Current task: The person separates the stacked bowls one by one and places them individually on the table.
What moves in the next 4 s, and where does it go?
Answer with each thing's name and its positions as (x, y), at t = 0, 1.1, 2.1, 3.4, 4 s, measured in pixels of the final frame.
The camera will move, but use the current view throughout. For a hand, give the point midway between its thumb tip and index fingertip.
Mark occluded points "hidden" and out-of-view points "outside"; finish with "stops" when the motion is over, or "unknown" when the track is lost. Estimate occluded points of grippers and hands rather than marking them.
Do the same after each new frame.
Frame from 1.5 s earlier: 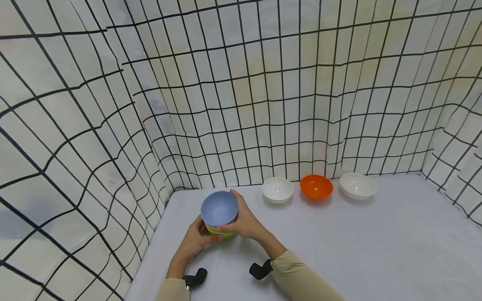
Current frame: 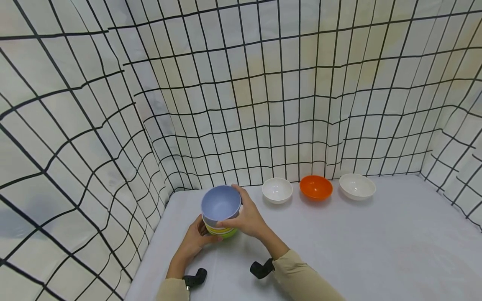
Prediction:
blue bowl: (221, 204) (265, 199) (334, 215) (371, 216) (377, 215)
right hand: (216, 201) (259, 197) (326, 213) (364, 215) (371, 213)

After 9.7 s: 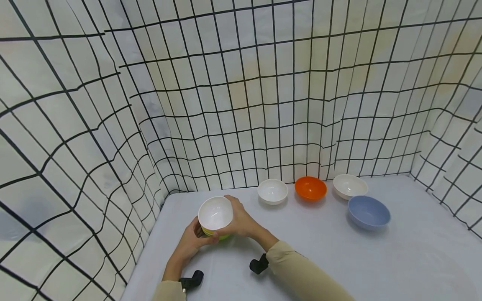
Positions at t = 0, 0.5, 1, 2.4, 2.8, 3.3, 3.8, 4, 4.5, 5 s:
white bowl: (215, 213) (216, 214) (215, 214) (225, 202) (233, 203) (249, 209) (283, 216) (295, 217) (314, 216) (319, 217)
right hand: (210, 212) (210, 212) (209, 212) (219, 201) (227, 201) (242, 207) (275, 215) (286, 216) (305, 214) (311, 213)

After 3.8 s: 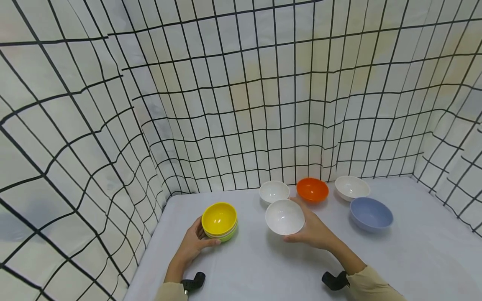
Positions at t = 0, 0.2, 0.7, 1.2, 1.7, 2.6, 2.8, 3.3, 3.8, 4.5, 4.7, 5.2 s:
white bowl: (285, 217) (297, 218) (316, 217) (321, 218) stops
right hand: (276, 217) (288, 217) (307, 215) (312, 215) (315, 217) (315, 216) (315, 216) (315, 216) (315, 214) (308, 210) (302, 212) (269, 218)

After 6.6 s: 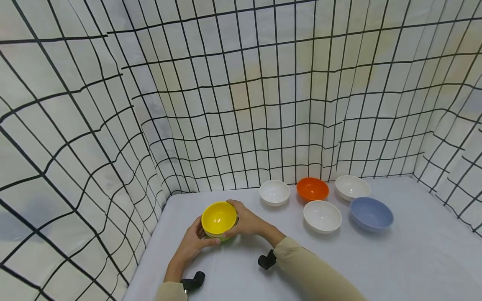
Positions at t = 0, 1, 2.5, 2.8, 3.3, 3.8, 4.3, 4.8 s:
yellow bowl: (219, 218) (219, 218) (219, 216) (219, 215) (223, 211) (233, 208) (253, 211) (267, 220)
right hand: (215, 216) (211, 217) (211, 216) (212, 215) (216, 210) (227, 207) (245, 210) (259, 218)

